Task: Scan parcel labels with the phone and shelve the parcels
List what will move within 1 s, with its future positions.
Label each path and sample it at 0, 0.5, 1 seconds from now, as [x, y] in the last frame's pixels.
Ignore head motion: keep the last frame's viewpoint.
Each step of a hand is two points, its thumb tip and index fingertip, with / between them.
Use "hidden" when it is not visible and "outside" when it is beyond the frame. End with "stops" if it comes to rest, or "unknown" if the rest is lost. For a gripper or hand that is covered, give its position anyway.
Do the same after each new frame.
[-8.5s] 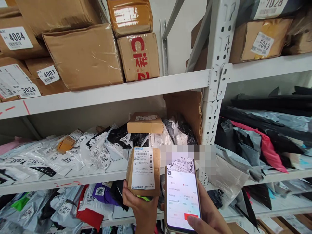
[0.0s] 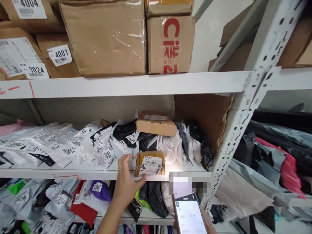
left hand: [142, 171]/[133, 158] [142, 173]/[137, 152] [142, 174]/[137, 152]

